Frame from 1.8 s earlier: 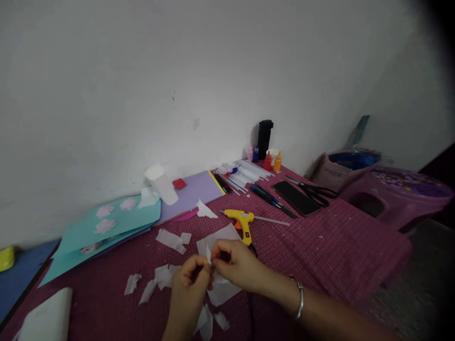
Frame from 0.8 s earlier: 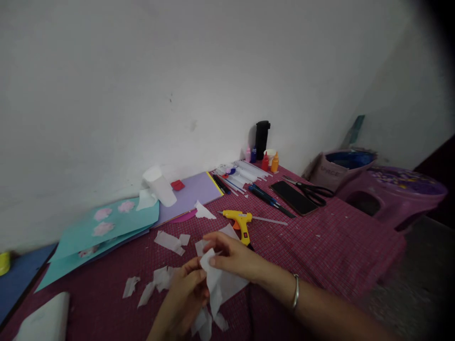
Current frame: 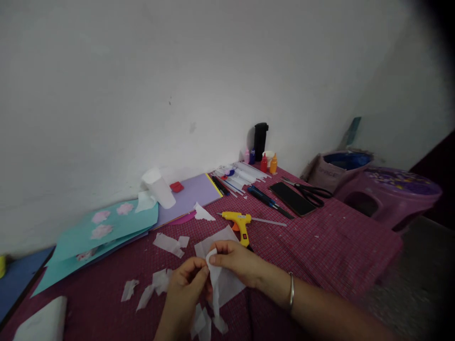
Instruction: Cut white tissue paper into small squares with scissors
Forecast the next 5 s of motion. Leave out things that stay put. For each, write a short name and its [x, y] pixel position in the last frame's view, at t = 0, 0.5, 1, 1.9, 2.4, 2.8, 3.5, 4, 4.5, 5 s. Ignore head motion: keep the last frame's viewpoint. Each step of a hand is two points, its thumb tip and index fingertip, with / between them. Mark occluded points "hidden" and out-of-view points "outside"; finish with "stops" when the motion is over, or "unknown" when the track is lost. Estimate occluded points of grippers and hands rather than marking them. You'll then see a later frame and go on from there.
white tissue paper strip: [214, 279] [215, 282] [215, 283] [216, 286] [214, 288] [215, 290] [220, 292] [212, 270] [213, 256] [206, 255]
left hand: [213, 264]/[210, 275] [211, 263]/[208, 273] [212, 267]/[208, 274] [211, 265]/[208, 276] [207, 264]/[207, 272] [210, 268]/[213, 273] [210, 261]/[212, 269] [201, 260]/[205, 268] [210, 265]/[213, 271] [193, 254]/[201, 255]
right hand: [208, 262]/[212, 260] [206, 267]/[211, 262] [209, 266]/[211, 264] [209, 269]/[211, 268] [213, 266]/[208, 268] [211, 266]/[209, 267] [213, 263]/[211, 268] [212, 249]/[216, 251] [206, 256]/[216, 256] [208, 252]/[220, 250]

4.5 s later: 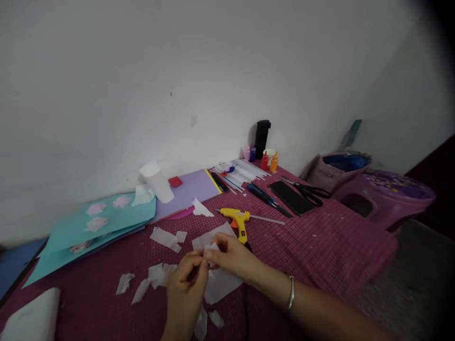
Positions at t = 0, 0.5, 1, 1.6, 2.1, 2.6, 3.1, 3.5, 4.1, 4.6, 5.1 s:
white tissue paper strip: [211, 252] [204, 251] [208, 256] [211, 257] [213, 268] [195, 254] [195, 261] [202, 252] [202, 254] [206, 254] [210, 255]
left hand: [208, 261]/[211, 267] [191, 250]/[198, 250] [206, 257]/[204, 256] [208, 259]/[204, 248] [203, 251]/[207, 271] [204, 261]/[202, 278] [208, 268]/[207, 284] [208, 268]/[203, 272] [203, 262]/[200, 276] [206, 268]/[199, 284] [203, 266]/[197, 283]
right hand: [204, 252]/[214, 252] [207, 248]/[219, 246] [210, 253]/[214, 246] [211, 252]/[213, 249] [213, 253]/[212, 254] [215, 266]/[206, 259] [213, 254]/[211, 258] [213, 251]/[214, 255] [214, 250]/[214, 255] [211, 254]/[216, 257] [220, 235]/[225, 237]

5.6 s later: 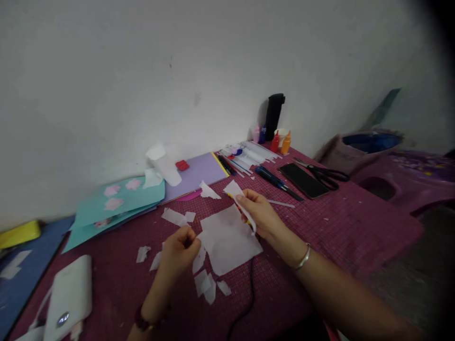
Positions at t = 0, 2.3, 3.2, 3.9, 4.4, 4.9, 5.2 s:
black scissors: [323, 174] [323, 174] hidden [258, 210] [192, 250] [178, 238] [175, 237]
white tissue paper strip: [199, 256] [166, 229] [166, 229] [162, 233] [132, 244] [144, 245] [145, 245]
right hand: [234, 196]/[239, 201] [291, 184]/[286, 185] unknown

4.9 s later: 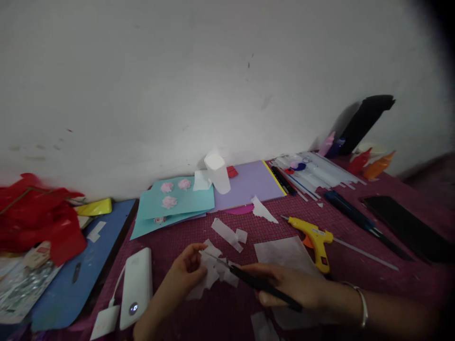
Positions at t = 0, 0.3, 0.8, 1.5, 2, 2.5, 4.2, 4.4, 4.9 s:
black scissors: [252, 280] [248, 278] [247, 274] [239, 282] [235, 276] [228, 276] [231, 282] stops
white tissue paper strip: [205, 265] [206, 264] [203, 269] [196, 261] [201, 259] [178, 253] hidden [188, 266] [195, 267]
left hand: [212, 269]/[209, 250] [212, 266]/[208, 243] [207, 264]/[206, 248] [198, 259]/[192, 266] [201, 255]/[196, 263] [182, 253]/[175, 255] unknown
right hand: [258, 307]/[234, 273] [256, 300]/[236, 278] [251, 289]/[235, 273] [249, 296]/[232, 294] [243, 290]/[228, 285] [239, 267]/[235, 301] [235, 303]/[222, 284] [239, 309]/[225, 294] [238, 303]/[227, 292]

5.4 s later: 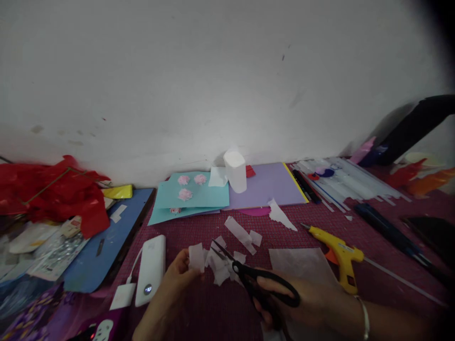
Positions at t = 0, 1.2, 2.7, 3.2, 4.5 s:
black scissors: [250, 279] [251, 293] hidden [327, 302] hidden
white tissue paper strip: [196, 258] [210, 269] hidden hidden hidden
white tissue paper strip: hidden hidden [210, 261] [204, 263] [209, 308]
left hand: [205, 268]/[201, 252] [216, 269]/[214, 280] [198, 271]/[204, 255] [195, 255]/[190, 261] [183, 286]/[189, 280]
right hand: [260, 282]/[248, 292] [257, 313]/[243, 299] unknown

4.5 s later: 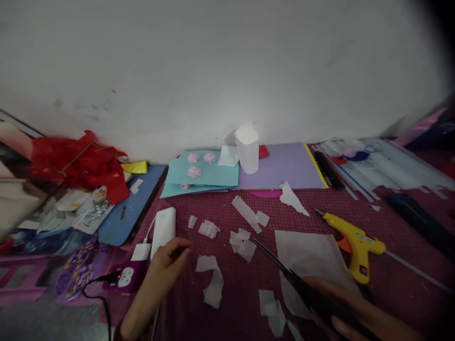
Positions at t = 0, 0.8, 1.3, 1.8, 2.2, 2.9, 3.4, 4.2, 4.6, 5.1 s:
black scissors: hidden [303, 306] [244, 302] [252, 321] [255, 315] [257, 295] [256, 278] stops
white tissue paper strip: [212, 272] [205, 245] [201, 259] [209, 283] [216, 280] [218, 267] [211, 272] [208, 256] [210, 254] [216, 254]
left hand: [189, 252]/[194, 248] [192, 250]/[194, 256] [195, 268]/[200, 269] [189, 297]/[207, 263] [218, 292]/[220, 293] [224, 273]/[225, 277] [210, 272]/[210, 282] [212, 249]/[210, 251] [212, 251]/[212, 252] [220, 249]/[218, 252]

